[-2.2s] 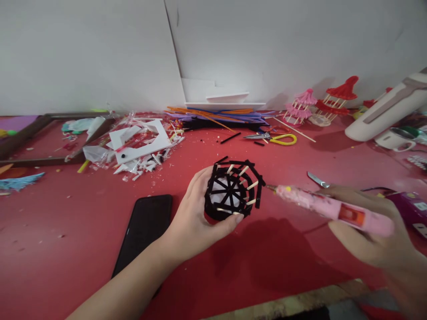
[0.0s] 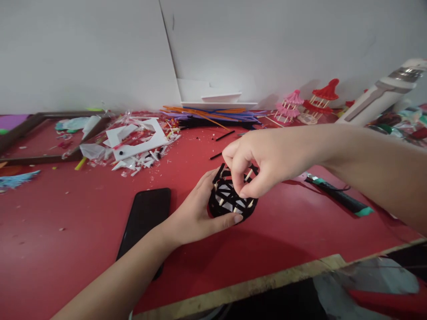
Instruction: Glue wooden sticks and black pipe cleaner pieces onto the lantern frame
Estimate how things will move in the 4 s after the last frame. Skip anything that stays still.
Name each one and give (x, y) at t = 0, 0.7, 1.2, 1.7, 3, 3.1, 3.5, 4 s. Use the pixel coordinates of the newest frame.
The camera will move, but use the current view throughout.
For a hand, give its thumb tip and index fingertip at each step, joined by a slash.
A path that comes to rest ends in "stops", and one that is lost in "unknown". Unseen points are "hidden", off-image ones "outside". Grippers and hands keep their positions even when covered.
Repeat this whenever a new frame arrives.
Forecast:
short black pipe cleaner piece: hidden hidden hidden hidden (255, 196) (255, 196) (256, 197) (251, 204)
left hand: (239, 218)/(234, 174) (240, 219)/(236, 177) (240, 218)/(235, 176) (240, 220)/(234, 173) (242, 221)/(238, 172) (242, 221)/(237, 172) (242, 220)/(237, 171) (243, 220)/(242, 178)
right hand: (245, 190)/(242, 199) (250, 197)/(248, 203) (248, 198)/(247, 207) unknown

